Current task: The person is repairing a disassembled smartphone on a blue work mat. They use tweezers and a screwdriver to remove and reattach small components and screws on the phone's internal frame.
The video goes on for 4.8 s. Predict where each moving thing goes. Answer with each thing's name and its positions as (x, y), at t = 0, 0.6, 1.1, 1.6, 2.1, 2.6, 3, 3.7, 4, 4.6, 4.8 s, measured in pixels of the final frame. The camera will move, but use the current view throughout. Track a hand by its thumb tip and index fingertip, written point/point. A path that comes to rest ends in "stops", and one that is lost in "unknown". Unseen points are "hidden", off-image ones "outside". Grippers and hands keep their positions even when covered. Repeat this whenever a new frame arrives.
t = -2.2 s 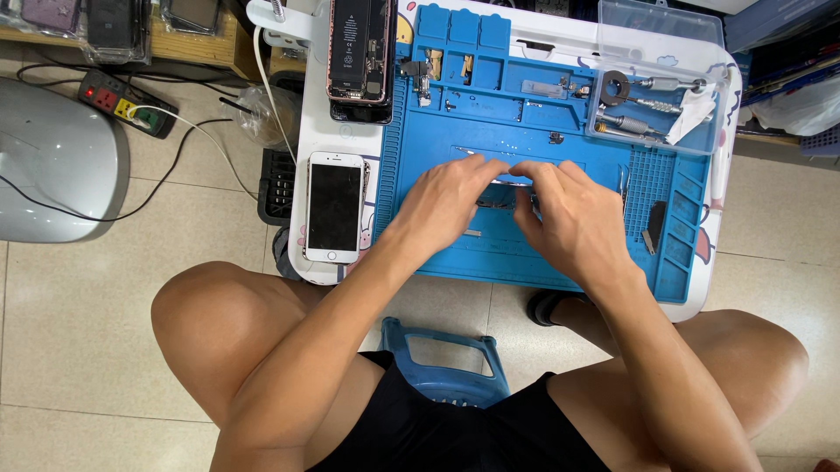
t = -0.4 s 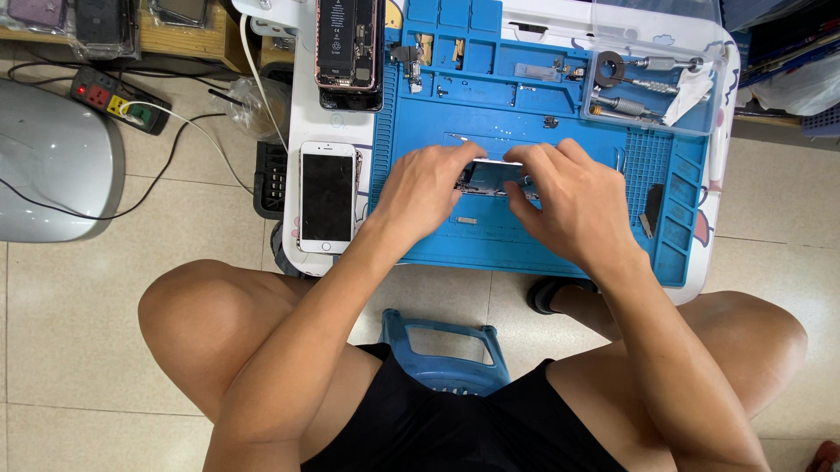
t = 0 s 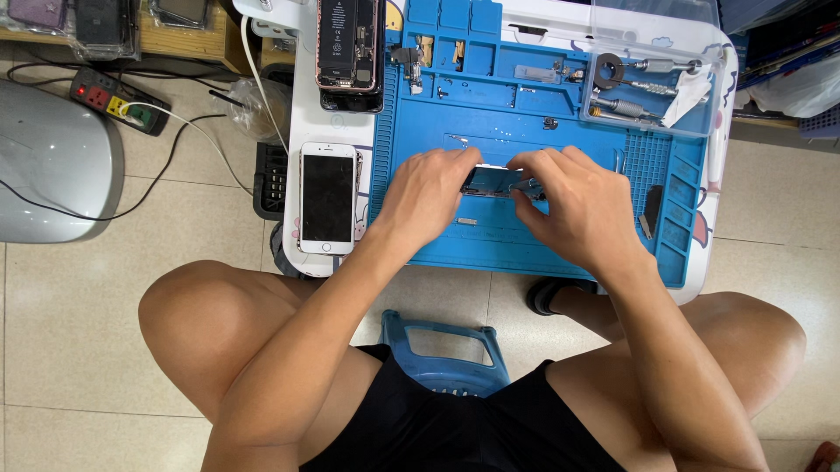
disassembled smartphone with white-edged screen: (491, 181) (494, 184) (500, 186) (505, 186) (505, 189) (507, 194) (509, 193) (510, 194) (517, 189) stops
teal precision screwdriver: hidden (522, 199) (524, 198) (525, 201) (530, 201) (540, 205) (540, 204) (544, 204) (641, 179) (679, 96) (665, 95)
left hand: (450, 192)/(477, 163) (450, 191)/(474, 169) (484, 202)/(480, 168) (489, 204)/(479, 168) (485, 200)/(481, 179) (492, 190)/(507, 179) (493, 199)/(509, 180) (492, 206)/(509, 177) stops
right hand: (516, 190)/(514, 166) (517, 204)/(517, 185) (521, 205)/(521, 189) (521, 207)/(522, 195) (525, 208)/(527, 197) (529, 208)/(532, 205) (529, 207)/(533, 205) (534, 206)/(538, 204) (601, 175)/(603, 178) (672, 101)/(675, 88) (659, 99)/(659, 86)

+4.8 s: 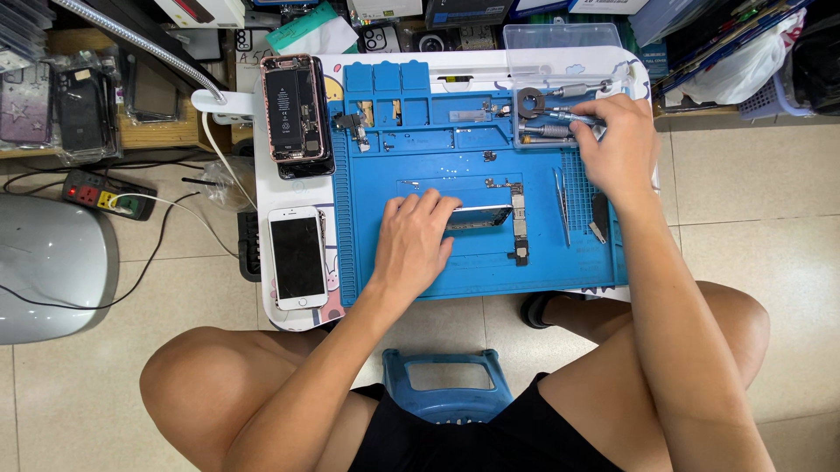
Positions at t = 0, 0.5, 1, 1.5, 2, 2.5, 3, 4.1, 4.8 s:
curved metal tweezers: (563, 208) (563, 208) (553, 210) (571, 224) (529, 223) (495, 230) (494, 227) (542, 188) (537, 119)
right hand: (575, 121)/(574, 110) (578, 127)/(576, 114) (558, 207)/(567, 206) (583, 210)/(572, 197) (511, 224)/(515, 222) (484, 227)/(488, 226) (484, 224)/(487, 225) (520, 182)/(524, 183) (517, 120)/(518, 122)

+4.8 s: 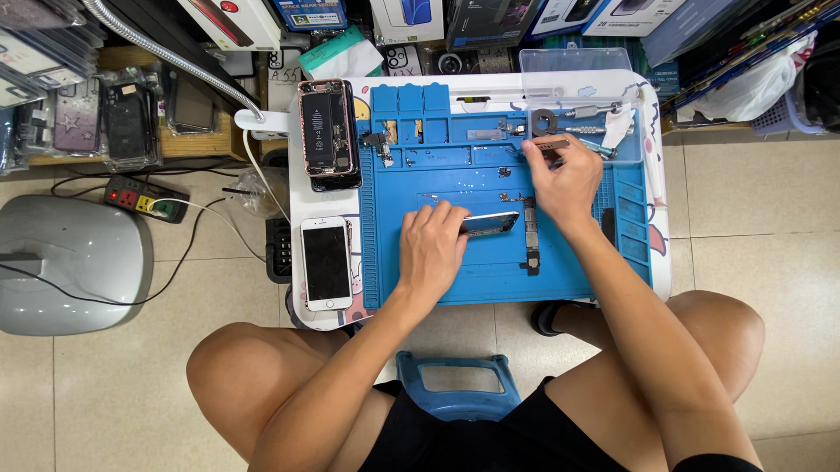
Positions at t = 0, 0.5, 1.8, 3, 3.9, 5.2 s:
disassembled smartphone with white-edged screen: (479, 226) (479, 226) (469, 260) (477, 241) (484, 238) (483, 229)
curved metal tweezers: (547, 146) (545, 143) (676, 322) (704, 328) (602, 223) (508, 248)
left hand: (463, 239)/(466, 219) (464, 237)/(466, 219) (459, 275)/(455, 261) (464, 253)/(459, 244) (464, 249)/(458, 242) (462, 240)/(456, 236)
right hand: (529, 141)/(531, 143) (530, 142)/(529, 142) (661, 319)/(661, 312) (682, 315)/(675, 313) (567, 221)/(570, 218) (489, 254)/(491, 248)

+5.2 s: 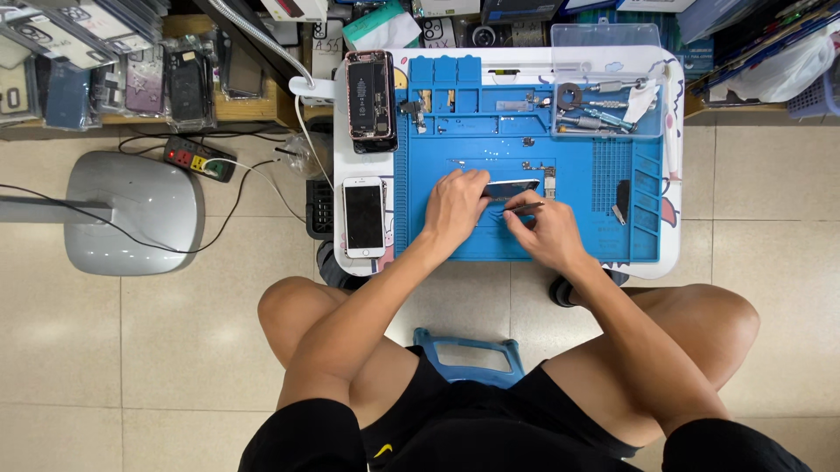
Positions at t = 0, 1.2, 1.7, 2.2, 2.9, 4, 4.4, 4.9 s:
curved metal tweezers: (524, 207) (525, 209) (525, 208) (524, 211) (579, 167) (559, 115) (558, 116) (567, 115)
right hand: (507, 212)/(509, 207) (508, 210)/(507, 208) (510, 209)/(508, 208) (509, 213)/(507, 209) (549, 171)/(549, 169) (545, 116)/(543, 114) stops

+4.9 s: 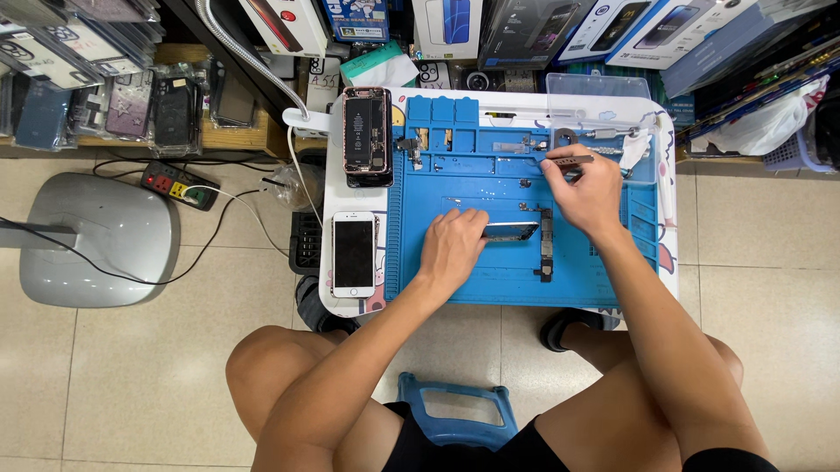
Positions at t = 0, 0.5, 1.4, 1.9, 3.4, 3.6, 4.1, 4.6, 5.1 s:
disassembled smartphone with white-edged screen: (501, 232) (499, 231) (500, 232) (500, 231) (493, 235) (493, 235) (483, 235) (471, 236) (468, 235)
curved metal tweezers: (567, 160) (518, 239) (511, 242) (555, 198) (547, 207) (545, 209) (538, 215) (487, 246) (481, 247)
left hand: (482, 241)/(479, 233) (481, 241)/(479, 233) (469, 245)/(480, 225) (468, 246)/(481, 226) (462, 235)/(484, 224) (465, 242)/(487, 222) (440, 239)/(463, 220) (443, 233)/(459, 224) (445, 231)/(460, 228)
right hand: (546, 160)/(547, 155) (518, 238)/(512, 236) (510, 242)/(502, 243) (537, 201)/(529, 199) (522, 211)/(519, 210) (523, 211)/(518, 212) (512, 217)/(509, 216) (472, 247)/(467, 244) (468, 247)/(462, 245)

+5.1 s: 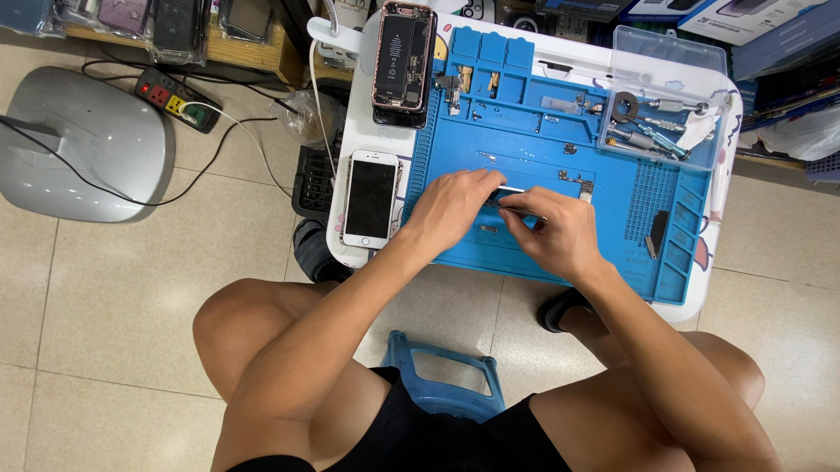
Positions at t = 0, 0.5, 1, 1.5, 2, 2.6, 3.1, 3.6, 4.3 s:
disassembled smartphone with white-edged screen: (507, 197) (505, 198) (531, 202) stops
curved metal tweezers: (522, 211) (536, 209) (616, 152) (606, 151) (610, 152) (597, 149) (596, 152) (601, 150) (663, 213)
right hand: (507, 209)/(502, 206) (515, 211)/(507, 210) (599, 147)/(598, 141) (580, 145)/(580, 137) (595, 146)/(591, 137) (589, 149)/(585, 137) (585, 151)/(581, 141) (592, 147)/(586, 136) (656, 214)/(646, 198)

